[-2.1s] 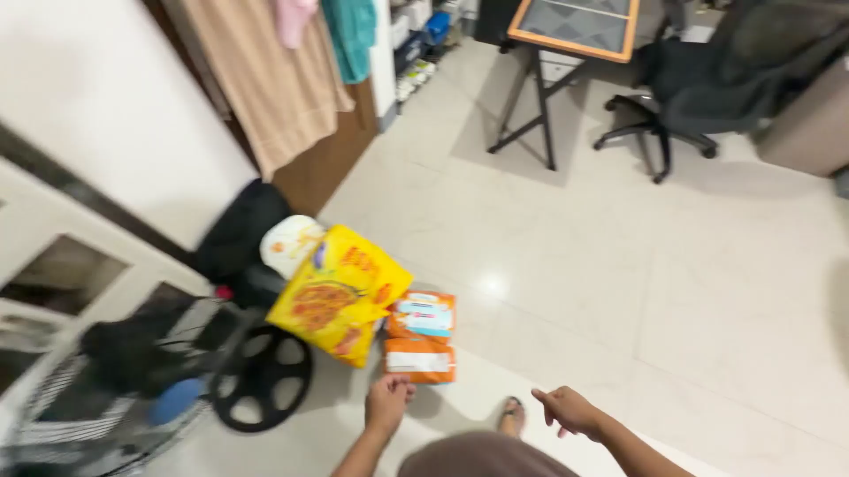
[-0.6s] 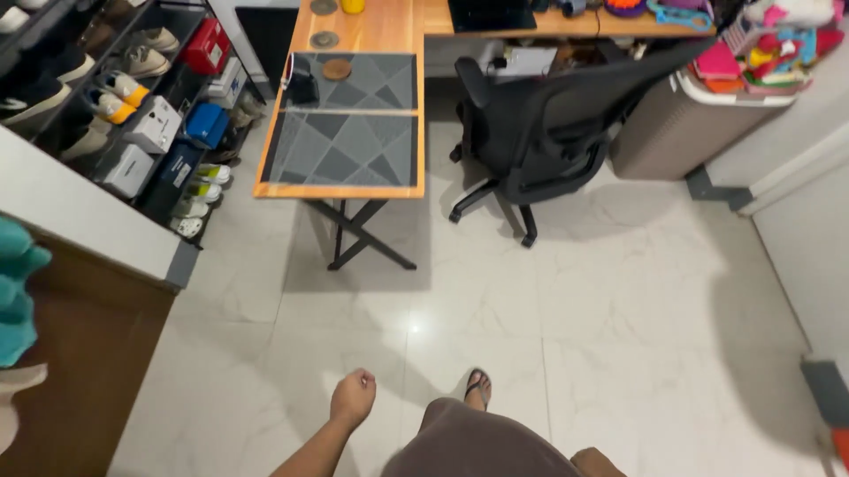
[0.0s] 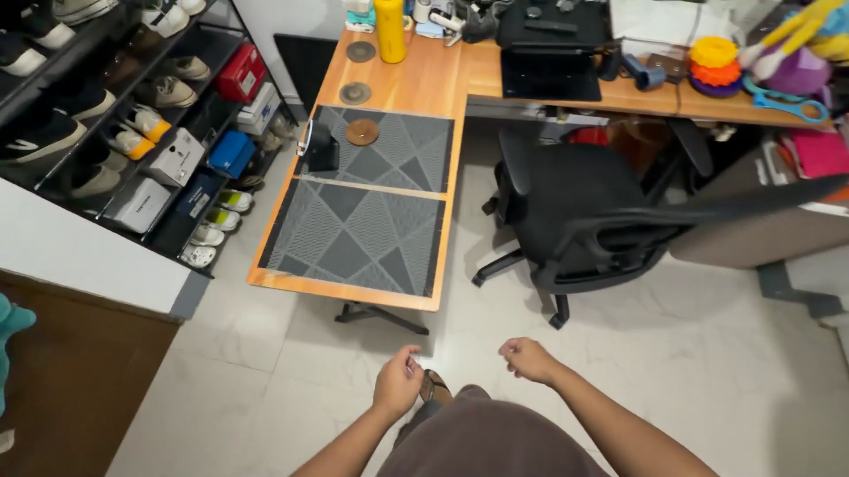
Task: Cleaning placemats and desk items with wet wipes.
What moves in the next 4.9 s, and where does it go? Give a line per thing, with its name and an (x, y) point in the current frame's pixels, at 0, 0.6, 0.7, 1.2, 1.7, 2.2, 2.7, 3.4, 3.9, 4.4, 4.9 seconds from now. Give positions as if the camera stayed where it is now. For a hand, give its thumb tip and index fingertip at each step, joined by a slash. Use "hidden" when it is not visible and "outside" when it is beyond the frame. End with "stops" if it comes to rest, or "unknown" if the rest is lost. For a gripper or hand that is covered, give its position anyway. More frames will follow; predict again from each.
black wireless charger stand: (317, 144) (317, 144) (317, 144) (317, 144) (329, 144) (338, 128) (414, 68) (430, 55) stops
white tissue pack: hidden hidden outside outside outside outside outside outside outside (348, 30) (376, 75)
teal wet wipes pack: (358, 19) (358, 19) (358, 19) (358, 19) (358, 19) (358, 19) (358, 19) (358, 19) (358, 19) (358, 19) (372, 1)
left hand: (418, 364)/(419, 349) (391, 258)/(375, 258) (393, 256)/(375, 259) (402, 236)/(377, 240) (394, 215)/(384, 227) (394, 200)/(375, 210) (394, 105)/(366, 100) (371, 35)/(360, 36) outside (340, 6)/(326, 16) (370, 65)/(358, 80)
right hand: (506, 351)/(501, 353) (445, 221)/(451, 227) (447, 208)/(454, 213) (404, 162)/(407, 169) (316, 117)/(336, 127) (332, 104)/(334, 114) (410, 54)/(407, 51) outside (365, 1)/outside outside (379, 17)/(376, 16)

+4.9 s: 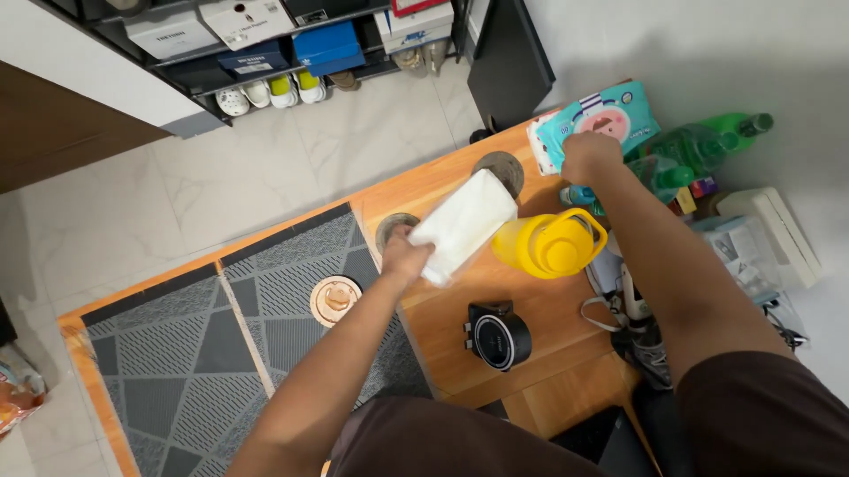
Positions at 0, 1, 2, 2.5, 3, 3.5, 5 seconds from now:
teal wet wipes pack: (600, 126) (285, 323) outside outside outside outside (376, 425)
left hand: (431, 246)/(410, 230) (256, 320)/(292, 283) (95, 465)/(143, 422) outside/(128, 449) outside/(109, 449) outside/(136, 446) (373, 405)/(382, 395)
right hand: (570, 163)/(575, 151) (313, 370)/(308, 345) outside outside outside outside (391, 407)/(386, 398)

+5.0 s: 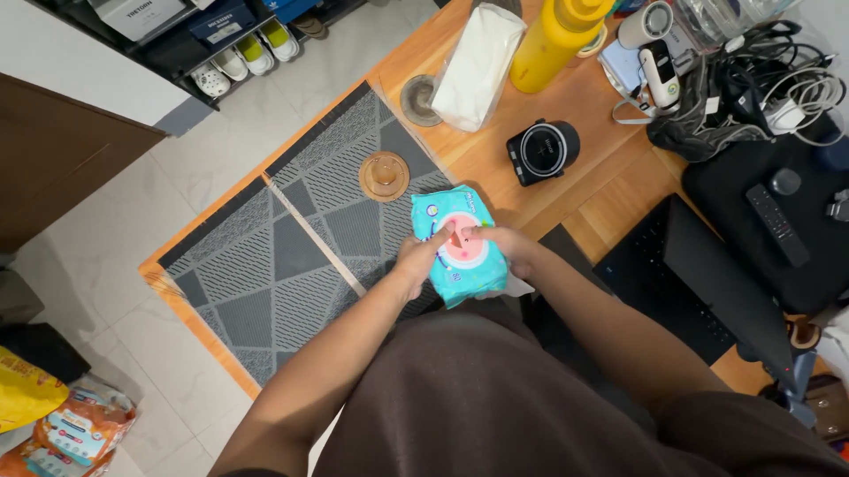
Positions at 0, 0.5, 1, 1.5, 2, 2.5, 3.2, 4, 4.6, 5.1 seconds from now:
teal wet wipes pack: (459, 244) (497, 182) stops
white wet wipe: (519, 285) (548, 221) (401, 227) (342, 323) (261, 285) (223, 258) (303, 358) (310, 206) (245, 235) (272, 269)
gray patterned placemat: (259, 281) (259, 281) (259, 281) (259, 281) (259, 281) (259, 281) (295, 315) (243, 302) (202, 430) (143, 457)
left hand: (450, 225)/(453, 229) (440, 239)/(439, 245) (393, 225)/(392, 219) (313, 308)/(327, 322) (288, 413)/(243, 369) (291, 412)/(249, 366) (288, 408)/(253, 369) (311, 383)/(288, 353) (192, 471)/(182, 465) (127, 462)/(120, 461)
right hand: (466, 230)/(457, 237) (507, 185)/(517, 181) (406, 192)/(396, 199) (327, 313)/(323, 314) (278, 308)/(256, 286) (227, 294)/(216, 268) (325, 379)/(285, 362) (311, 215)/(303, 196) (252, 262)/(229, 243) (288, 292)/(263, 277)

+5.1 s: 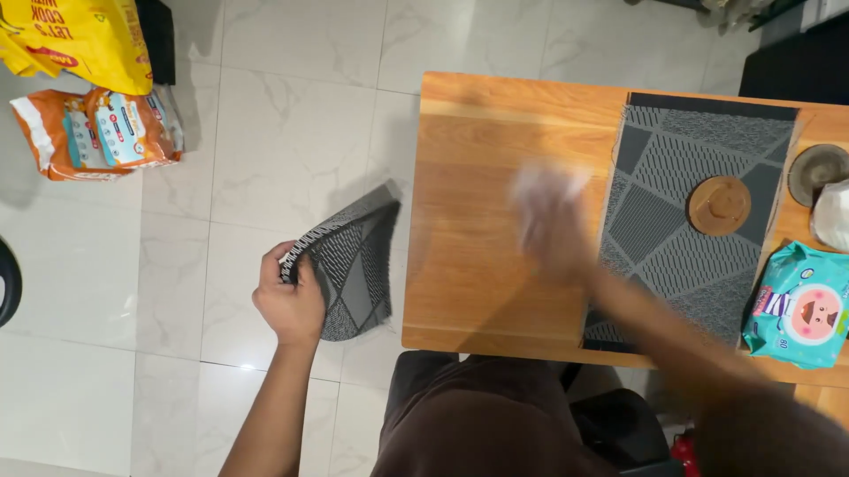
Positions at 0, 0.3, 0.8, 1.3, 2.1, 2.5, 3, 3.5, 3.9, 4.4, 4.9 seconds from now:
white wet wipe: (547, 199) (463, 278) (484, 192) (621, 316) (504, 259) (468, 191) (502, 296) (489, 303) (481, 254) (496, 245) (494, 225)
gray patterned placemat: (345, 272) (356, 277) (379, 330) (523, 247) (513, 225) stops
left hand: (304, 254)/(296, 246) (306, 263)/(301, 256) (342, 332)/(354, 288) (489, 148)/(476, 130) (450, 282)/(449, 196) (442, 281)/(448, 201) (444, 277)/(450, 194) (442, 281)/(448, 199) (442, 279)/(450, 195) (444, 286)/(450, 200) (445, 285)/(449, 199)
right hand: (533, 228)/(532, 197) (478, 303)/(471, 275) (482, 221)/(479, 192) (634, 301)/(611, 295) (487, 297)/(494, 253) (465, 213)/(460, 174) (498, 315)/(490, 280) (486, 312)/(483, 281) (464, 283)/(469, 241) (479, 270)/(487, 227) (475, 252)/(484, 210)

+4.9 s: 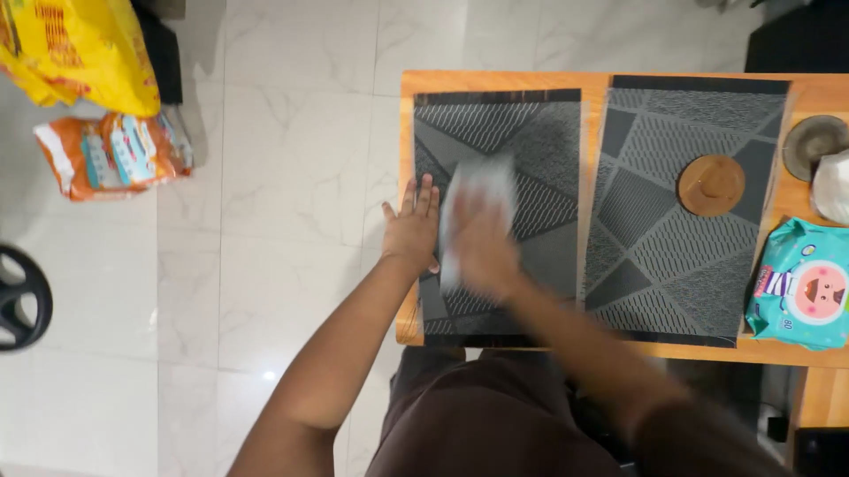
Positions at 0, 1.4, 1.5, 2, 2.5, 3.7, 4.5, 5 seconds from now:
white wet wipe: (479, 208) (568, 220) (555, 214) (617, 168) outside (782, 305) (841, 283) outside
round wooden coaster: (711, 186) (711, 186) (711, 186) (723, 181) hidden outside outside outside
left hand: (435, 271)/(434, 185) (570, 216)/(566, 213) (565, 207)/(563, 205) (635, 191)/(626, 180) outside (745, 384)/(771, 329) outside outside
right hand: (462, 237)/(468, 194) (681, 215)/(740, 184) (676, 211)/(769, 169) (688, 209)/(785, 149) outside outside outside outside

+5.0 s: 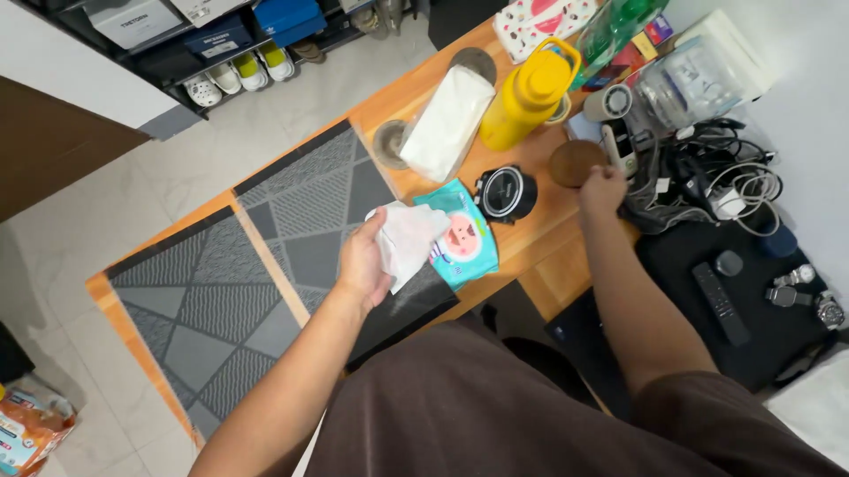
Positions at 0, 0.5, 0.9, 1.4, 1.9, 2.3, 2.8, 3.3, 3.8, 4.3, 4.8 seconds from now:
white tissue pack: (446, 122) (446, 122) (446, 122) (446, 122) (430, 100) outside outside hidden hidden hidden hidden
white wet wipe: (410, 238) (420, 217) (418, 209) (403, 211) (382, 224) (408, 152) (413, 148) (376, 258) (332, 241) (339, 249) (317, 222)
gray patterned placemat: (206, 318) (206, 318) (206, 318) (206, 318) (206, 318) (206, 318) (206, 318) (206, 318) (206, 318) (197, 339) (192, 333)
round wooden coaster: (577, 163) hidden hidden hidden hidden (543, 163) (543, 163) hidden hidden hidden hidden
yellow water bottle: (528, 97) (528, 97) (534, 101) (550, 122) stops
left hand: (380, 209)/(410, 212) (393, 186)/(414, 188) (392, 179)/(404, 185) (381, 184)/(392, 188) (359, 199)/(370, 200) (370, 138)/(386, 135) (384, 131)/(398, 129) (336, 252)/(342, 254) (292, 339)/(260, 302) (273, 332)/(233, 307) (311, 329)/(280, 269)
right hand: (595, 165)/(596, 166) (529, 136)/(582, 86) (504, 122)/(548, 78) (488, 173)/(517, 132) (430, 101)/(436, 98) outside (459, 56)/(462, 35) (393, 255)/(372, 245) (354, 270)/(334, 246) (348, 276)/(340, 259) (324, 261)/(312, 229)

